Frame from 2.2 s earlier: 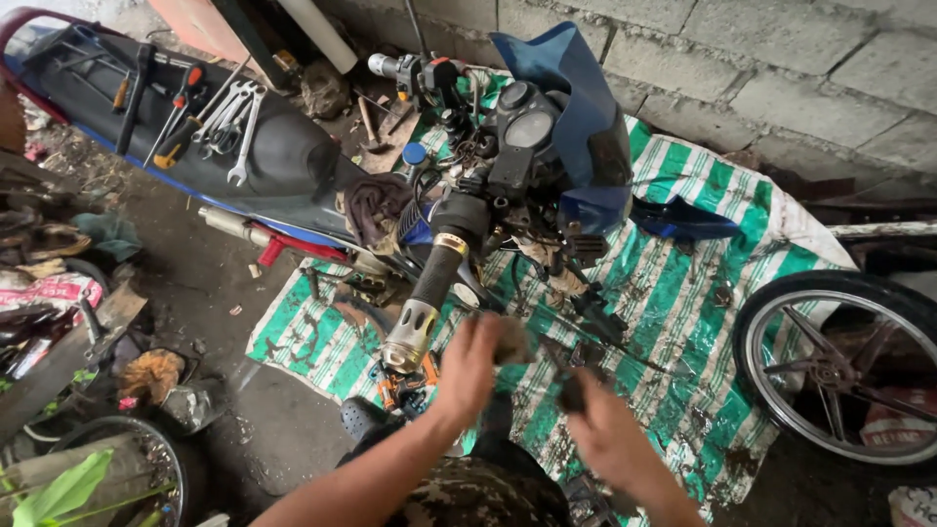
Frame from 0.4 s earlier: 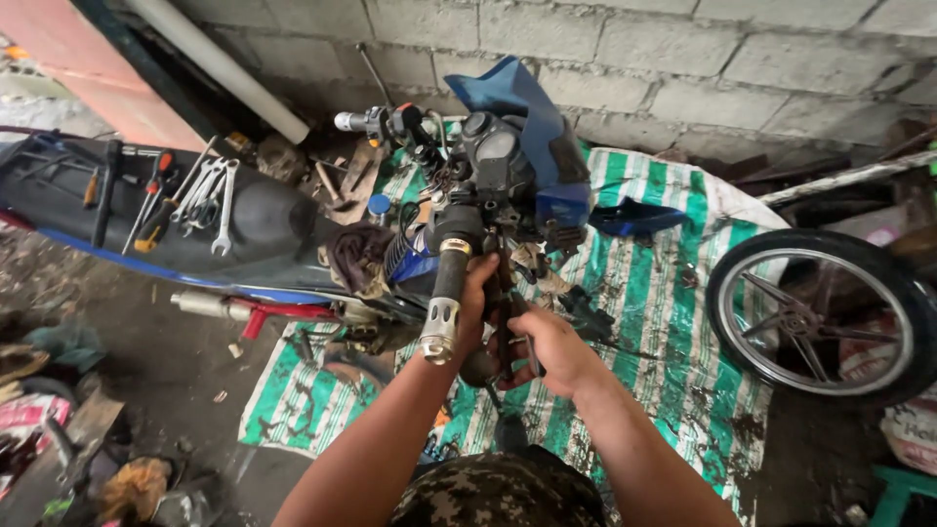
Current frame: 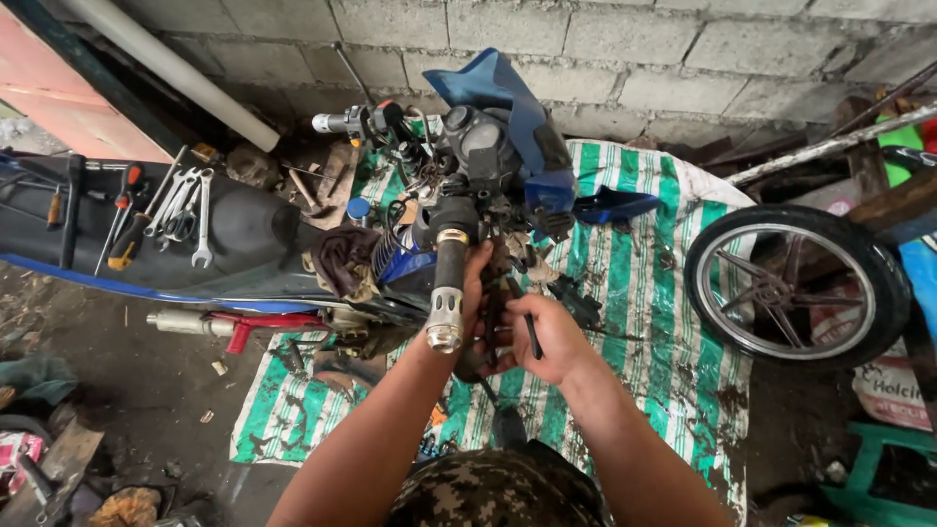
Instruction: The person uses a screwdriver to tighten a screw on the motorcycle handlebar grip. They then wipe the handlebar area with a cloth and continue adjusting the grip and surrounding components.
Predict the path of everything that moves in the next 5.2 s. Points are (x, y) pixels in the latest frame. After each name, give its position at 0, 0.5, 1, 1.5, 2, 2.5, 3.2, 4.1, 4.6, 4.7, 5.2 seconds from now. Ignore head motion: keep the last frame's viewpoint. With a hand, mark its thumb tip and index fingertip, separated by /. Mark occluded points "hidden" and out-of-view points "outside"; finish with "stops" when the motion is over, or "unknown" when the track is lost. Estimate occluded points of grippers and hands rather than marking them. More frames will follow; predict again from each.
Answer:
black-handled pliers: (518, 307) (502, 298) (507, 280) (508, 299) (506, 297) (502, 298) (506, 289) (500, 282) stops
left hand: (492, 242)/(490, 236) (507, 239)/(500, 235) (519, 228)/(518, 229) (502, 242)/(499, 249) (505, 245)/(492, 246) (501, 245)/(492, 249) (503, 242)/(514, 254) (502, 237)/(514, 244) stops
right hand: (491, 298)/(480, 314) (492, 319)/(481, 304) (501, 323)/(493, 308) (500, 323)/(475, 314) (496, 316)/(475, 306) (492, 314)/(477, 302) (496, 308)/(481, 313) (494, 299)/(495, 306) (491, 299)/(491, 308) (486, 295)/(489, 305) (491, 291)/(493, 302)

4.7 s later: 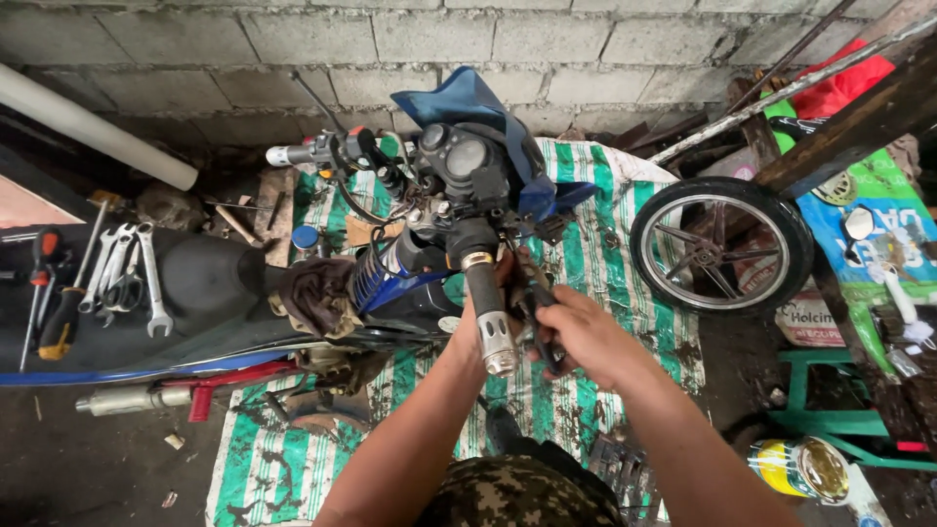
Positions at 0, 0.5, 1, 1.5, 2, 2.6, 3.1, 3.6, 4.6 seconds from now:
right hand: (534, 311)/(531, 319) (533, 305)/(533, 316) (529, 306)/(522, 307) (532, 314)/(525, 314) (535, 327)/(530, 323) (544, 321)/(535, 319) (547, 323)/(536, 321) (555, 322)/(543, 318) (561, 327)/(548, 313)

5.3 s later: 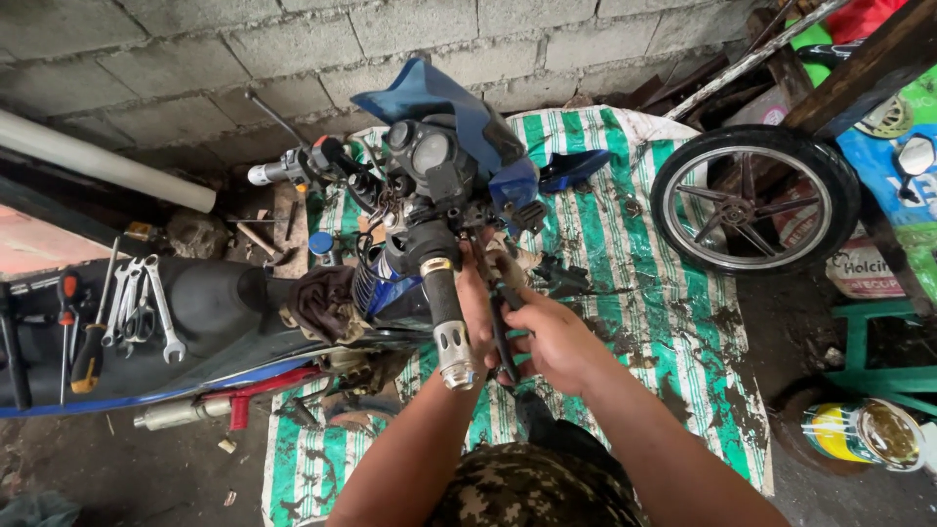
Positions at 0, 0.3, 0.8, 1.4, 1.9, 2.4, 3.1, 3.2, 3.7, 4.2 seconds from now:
black-handled pliers: (501, 297) (502, 292) (498, 285) (495, 276) (495, 275) (502, 279) (503, 283) stops
left hand: (462, 223)/(481, 225) (462, 231)/(484, 221) (481, 238)/(493, 239) (494, 229)/(504, 229) (487, 233)/(500, 235) (478, 236)/(494, 237) (469, 232)/(482, 224) stops
right hand: (506, 315)/(497, 310) (502, 321)/(497, 314) (497, 303)/(501, 297) (495, 292)/(509, 276) (492, 285)/(503, 279) (506, 292)/(521, 276) (507, 312)/(493, 307) (505, 311)/(492, 306) (513, 324)/(495, 313) (518, 332)/(503, 323)

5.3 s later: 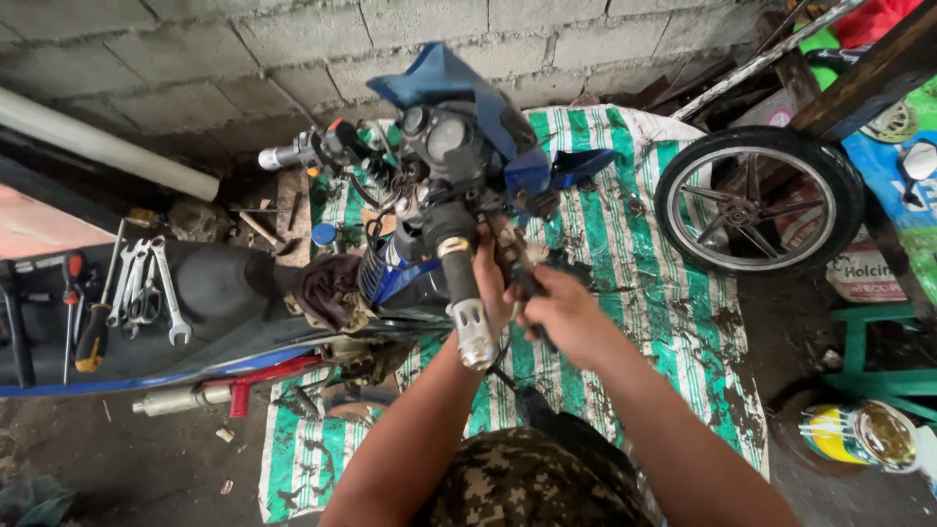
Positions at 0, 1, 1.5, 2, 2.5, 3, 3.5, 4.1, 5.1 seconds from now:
left hand: (487, 222)/(508, 217) (511, 223)/(515, 220) (508, 224)/(515, 230) (504, 223)/(516, 227) (499, 243)/(503, 240) (468, 279)/(472, 263) (478, 261)/(477, 253) (471, 261)/(470, 248) (467, 267)/(480, 265)
right hand: (528, 319)/(512, 303) (522, 305)/(516, 302) (525, 298)/(519, 294) (525, 295)/(520, 293) (518, 307)/(510, 298) (531, 303)/(520, 299) (530, 293)/(525, 292) (516, 300)/(539, 271) (516, 300)/(516, 290)

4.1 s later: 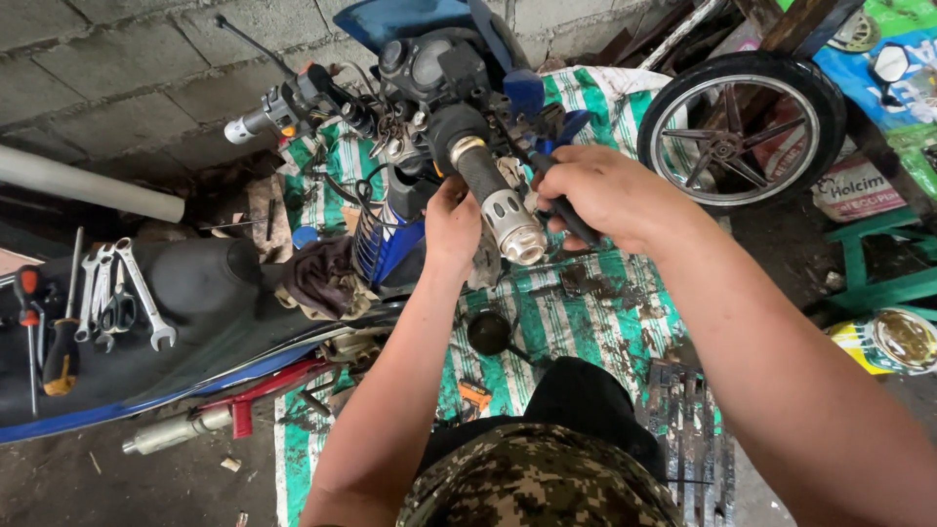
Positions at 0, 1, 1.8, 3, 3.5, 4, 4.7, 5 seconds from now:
black-handled pliers: (542, 167) (540, 167) (540, 168) (542, 176) (556, 161) (548, 160) (554, 134) (549, 141)
left hand: (481, 168)/(474, 165) (476, 181)/(488, 181) (480, 172)/(486, 186) (501, 159)/(473, 178) (502, 159)/(480, 180) (500, 157)/(488, 179) (502, 145)/(480, 165) (498, 139)/(469, 158)
right hand: (545, 184)/(559, 163) (544, 184)/(538, 185) (545, 184)/(534, 196) (551, 201)/(531, 207) (573, 175)/(551, 180) (567, 171)/(544, 179) (575, 138)/(556, 153) (572, 149)/(558, 160)

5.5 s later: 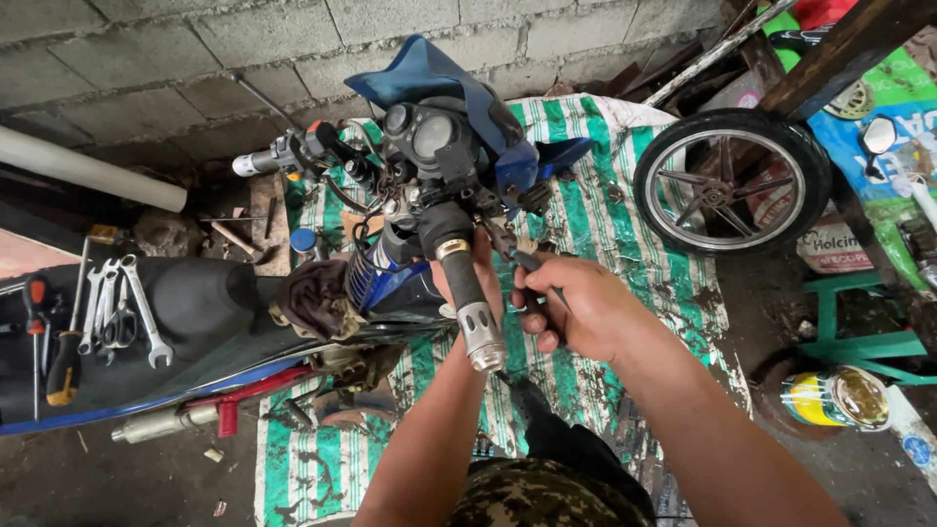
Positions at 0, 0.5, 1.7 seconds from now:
black-handled pliers: (520, 261) (533, 276) (535, 292)
left hand: (479, 233)/(448, 231) (469, 235)/(442, 224) (481, 250)/(468, 250)
right hand: (530, 282)/(523, 279) (537, 303)/(527, 299) (540, 328)/(535, 331)

